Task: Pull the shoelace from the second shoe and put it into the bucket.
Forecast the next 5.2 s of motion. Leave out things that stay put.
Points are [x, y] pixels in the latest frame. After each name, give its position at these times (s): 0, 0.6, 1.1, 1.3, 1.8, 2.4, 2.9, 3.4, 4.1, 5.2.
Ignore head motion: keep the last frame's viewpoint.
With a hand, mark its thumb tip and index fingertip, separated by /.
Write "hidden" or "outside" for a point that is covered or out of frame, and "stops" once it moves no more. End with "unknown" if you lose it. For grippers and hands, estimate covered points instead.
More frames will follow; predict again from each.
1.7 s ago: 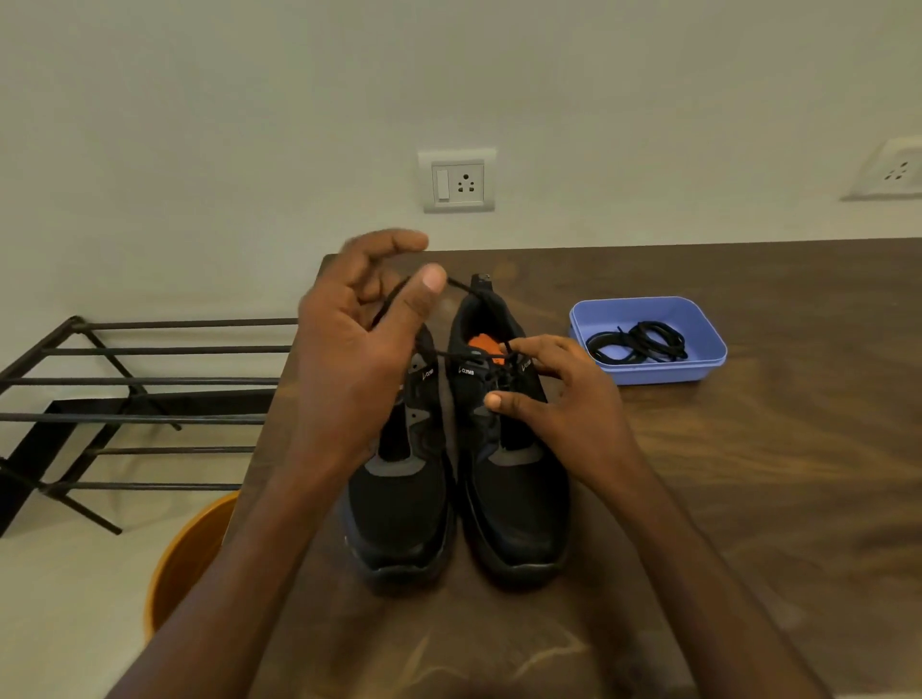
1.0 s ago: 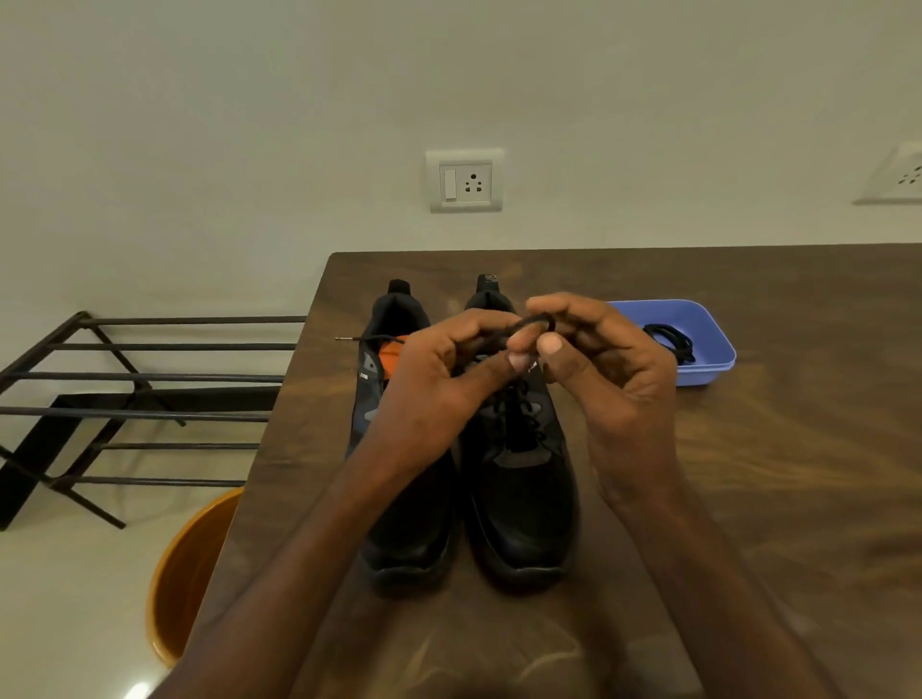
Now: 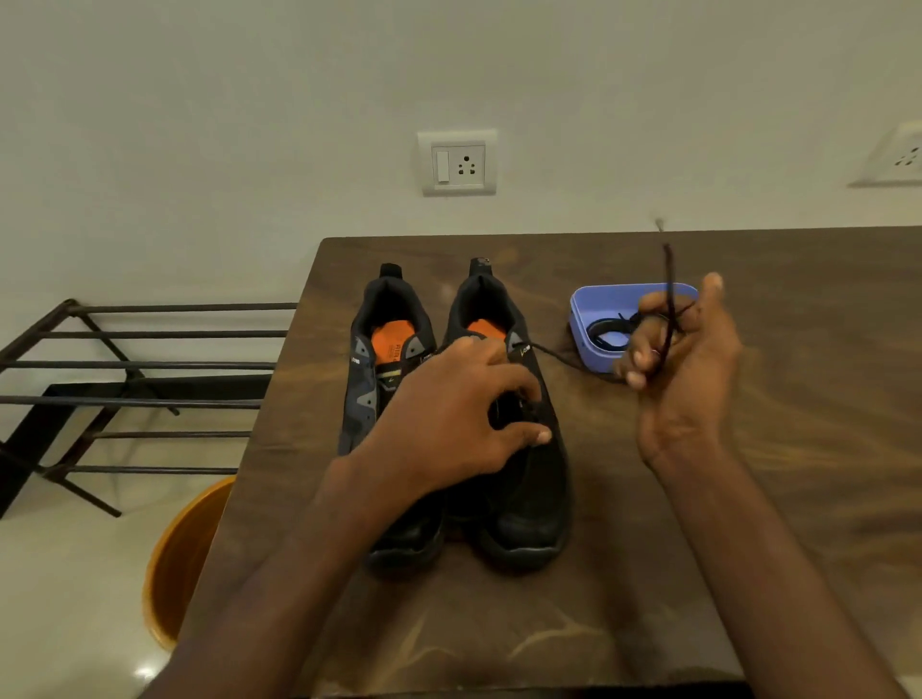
black shoelace: [583, 366] [516, 390] [497, 400] [500, 400] [507, 397] [543, 374] [513, 394] [550, 383] [517, 376] [522, 372]
left hand: [552, 428]/[540, 394] [495, 364]/[492, 336] [490, 370]/[478, 337] [494, 376]/[482, 339] [497, 383]/[487, 345] [499, 383]/[489, 342] [498, 385]/[489, 343] [486, 378]/[478, 344] [497, 362]/[502, 353] [486, 359]/[494, 350]
right hand: [707, 286]/[640, 311] [544, 365]/[518, 319] [506, 359]/[484, 331] [510, 351]/[498, 340] [522, 345]/[509, 335] [605, 322]/[595, 310] [528, 343]/[515, 337] [646, 354]/[629, 376] [525, 367]/[521, 325] [497, 397]/[512, 344]

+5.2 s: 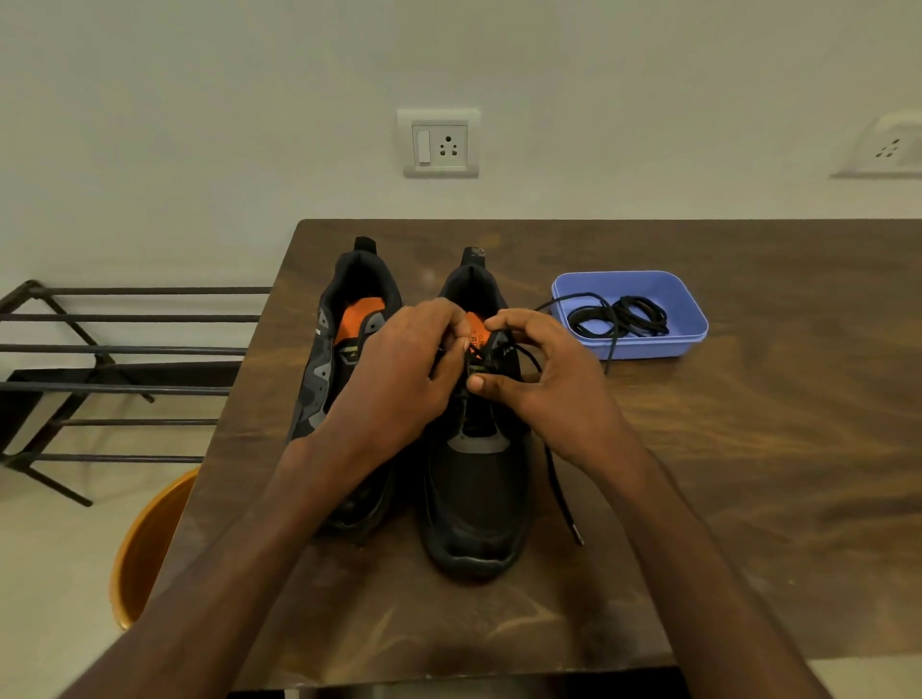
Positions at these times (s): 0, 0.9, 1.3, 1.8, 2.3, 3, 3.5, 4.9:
black shoelace: [497, 357] [474, 360] [470, 360] [465, 362] [468, 364] [467, 361] [437, 347] [458, 366]
black shoe with orange tongue: [477, 427] [463, 422] stops
left hand: [461, 344]/[468, 335] [446, 322]/[449, 331] [452, 341]/[454, 336] [459, 339]/[457, 318] [450, 353]/[462, 345] [452, 345]/[458, 327] [360, 275]/[387, 276] [439, 336]/[445, 322]
right hand: [472, 383]/[488, 328] [464, 382]/[483, 318] [463, 383]/[478, 320] [461, 383]/[476, 317] [461, 381]/[476, 316] [462, 382]/[477, 317] [462, 384]/[475, 317] [451, 392]/[462, 307]

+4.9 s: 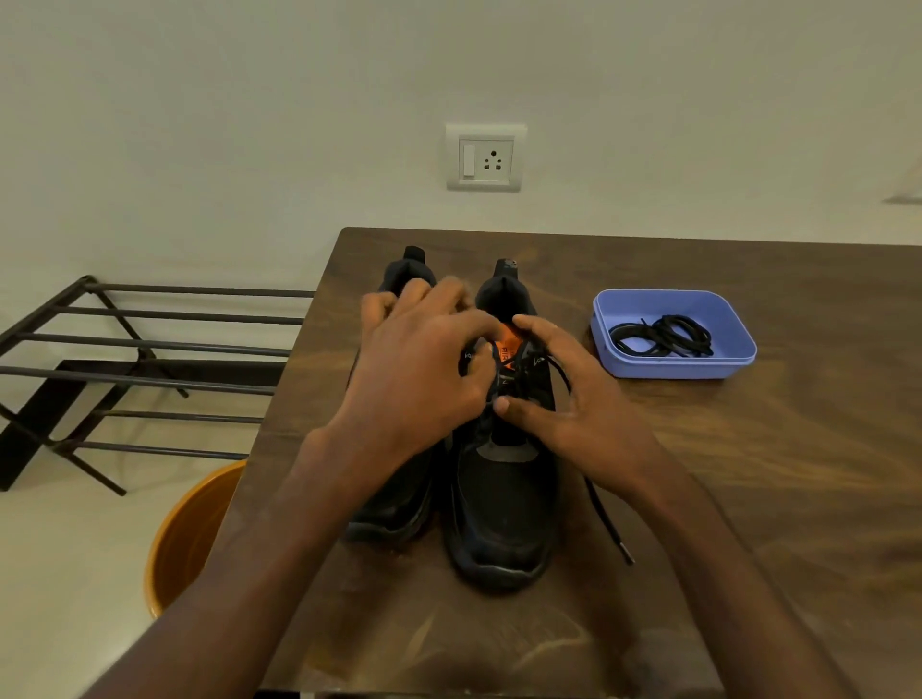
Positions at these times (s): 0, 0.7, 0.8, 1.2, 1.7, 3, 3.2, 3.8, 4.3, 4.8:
black shoelace: [507, 378] [519, 373] [511, 361] [493, 369] [472, 354] [490, 373] [502, 370] [493, 376] [520, 369] [534, 366]
left hand: [491, 348]/[496, 333] [521, 325]/[513, 339] [516, 351]/[508, 341] [492, 313]/[487, 297] [468, 283]/[463, 272] [495, 418]/[504, 330] [494, 419]/[495, 329] [500, 427]/[487, 329] stops
right hand: [499, 403]/[512, 319] [502, 427]/[523, 328] [496, 429]/[516, 329] [494, 427]/[514, 329] [495, 427]/[515, 329] [503, 373]/[495, 354] [523, 356]/[520, 353] [503, 371]/[494, 343] [580, 340]/[575, 303] [637, 320]/[634, 312]

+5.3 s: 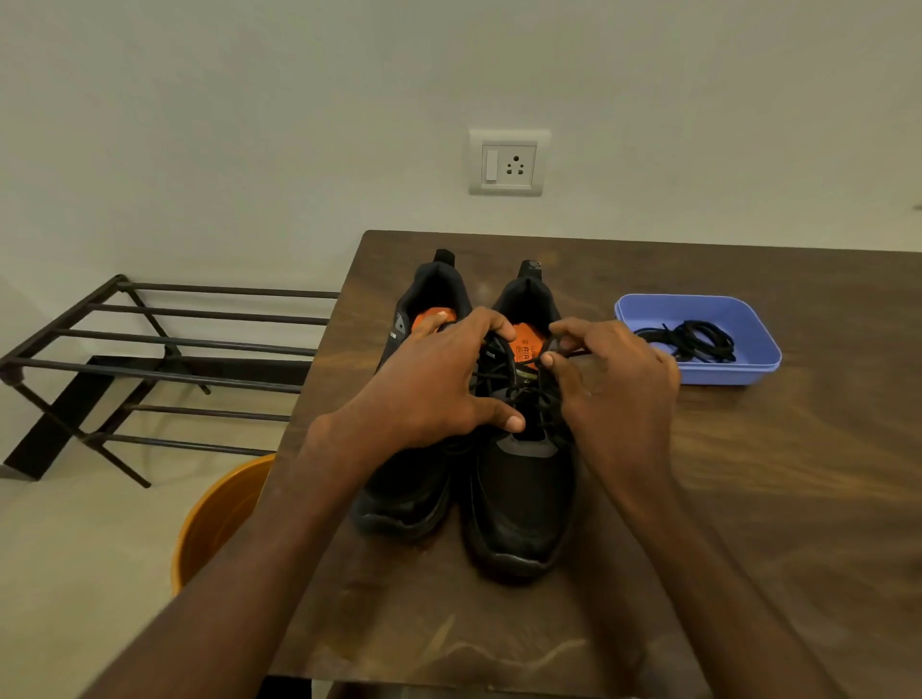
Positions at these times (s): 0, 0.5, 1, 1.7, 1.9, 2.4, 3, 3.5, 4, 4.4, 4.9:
black shoelace: [536, 375] [552, 375] [535, 380] [536, 381] [591, 416] [552, 404] [535, 386] [539, 367] [529, 370] [533, 384] [501, 354]
black shoe with orange tongue: [523, 431] [523, 430] [523, 430] [523, 431] [525, 430] [527, 432] [537, 421] [539, 419] [526, 421] stops
left hand: [523, 427]/[510, 332] [520, 424]/[509, 332] [524, 425]/[510, 332] [522, 426]/[512, 331] [519, 422]/[507, 331] [538, 381]/[540, 376] [500, 360]/[514, 363] [504, 319]/[517, 328] [490, 305]/[499, 312] [522, 372]/[525, 364] [450, 287]/[483, 298]
right hand: [550, 355]/[552, 331] [604, 340]/[604, 310] [555, 361]/[559, 336] [557, 364]/[552, 357] [707, 356]/[697, 345] [582, 372]/[589, 357] [522, 435]/[549, 323] [535, 416]/[549, 321] [496, 450]/[535, 322] stops

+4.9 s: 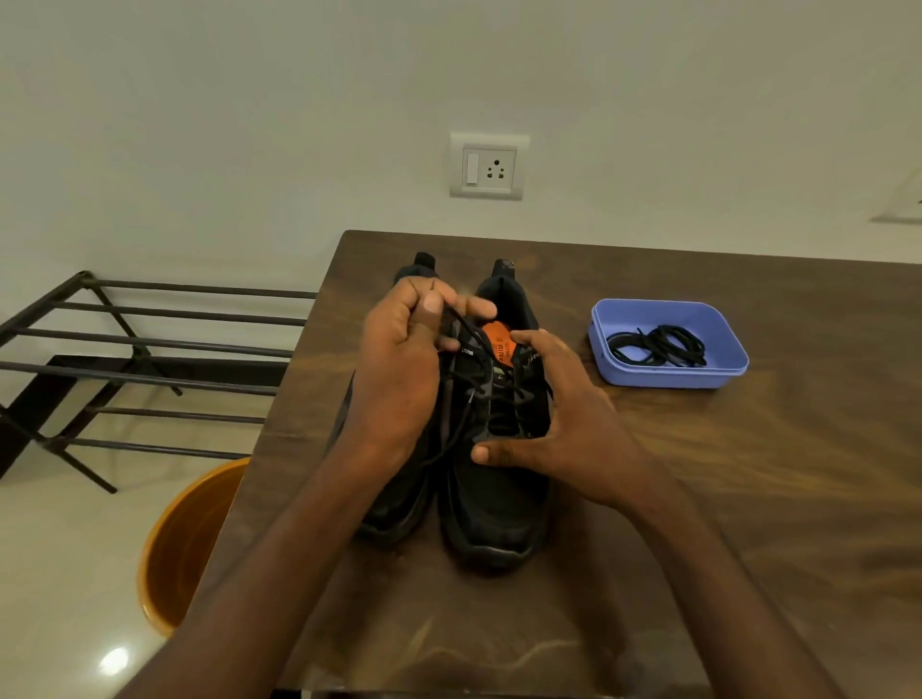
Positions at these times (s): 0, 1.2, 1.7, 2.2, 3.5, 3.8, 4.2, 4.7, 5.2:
black shoelace: [478, 360] [453, 380] [487, 396] [480, 407] [501, 378] [533, 378] [494, 389] [493, 387] [499, 381]
left hand: [428, 293]/[461, 304] [387, 277]/[391, 282] [479, 369]/[480, 366] [468, 352]/[444, 398] [496, 407]/[499, 333] [510, 426]/[498, 326] [509, 423]/[497, 328] [509, 421]/[497, 333] [513, 425]/[504, 332]
right hand: [473, 455]/[511, 327] [478, 459]/[513, 330] [477, 457]/[512, 329] [492, 390]/[508, 339] [509, 381]/[505, 348] [577, 351]/[573, 347] [498, 387]/[492, 375] [497, 389]/[490, 367] [510, 382]/[505, 350]

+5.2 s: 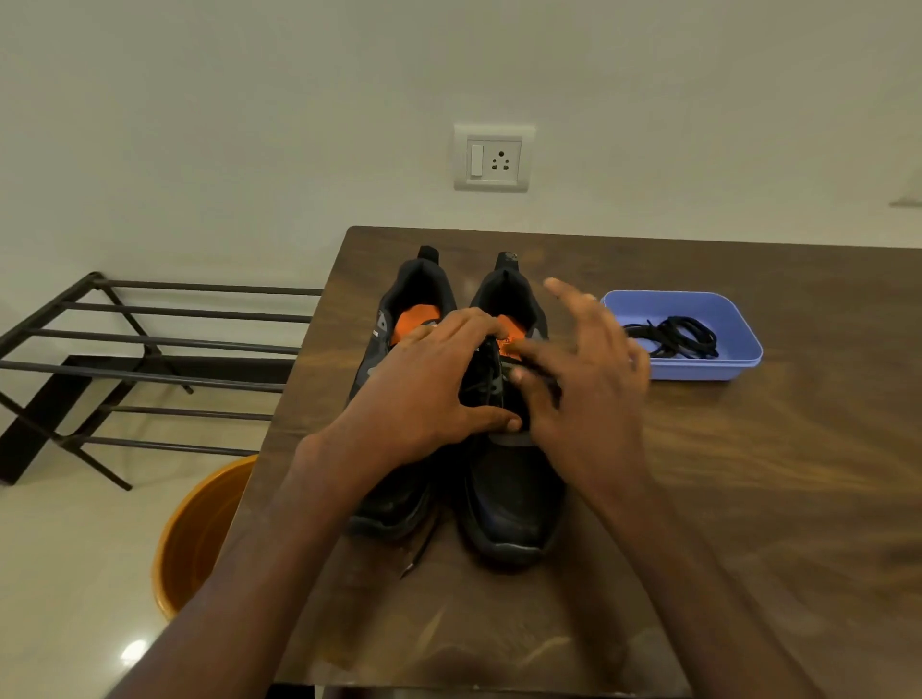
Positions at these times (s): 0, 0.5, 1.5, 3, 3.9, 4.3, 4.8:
left hand: [520, 419]/[510, 325] [510, 417]/[508, 337] [504, 368]/[509, 367] [497, 370]/[514, 358] [494, 371]/[513, 345] [466, 344]/[484, 342] [478, 345]/[445, 385]
right hand: [517, 376]/[511, 343] [522, 371]/[518, 354] [510, 434]/[530, 326] [489, 438]/[520, 328] [489, 438]/[517, 330] [489, 436]/[519, 329] [512, 378]/[511, 364]

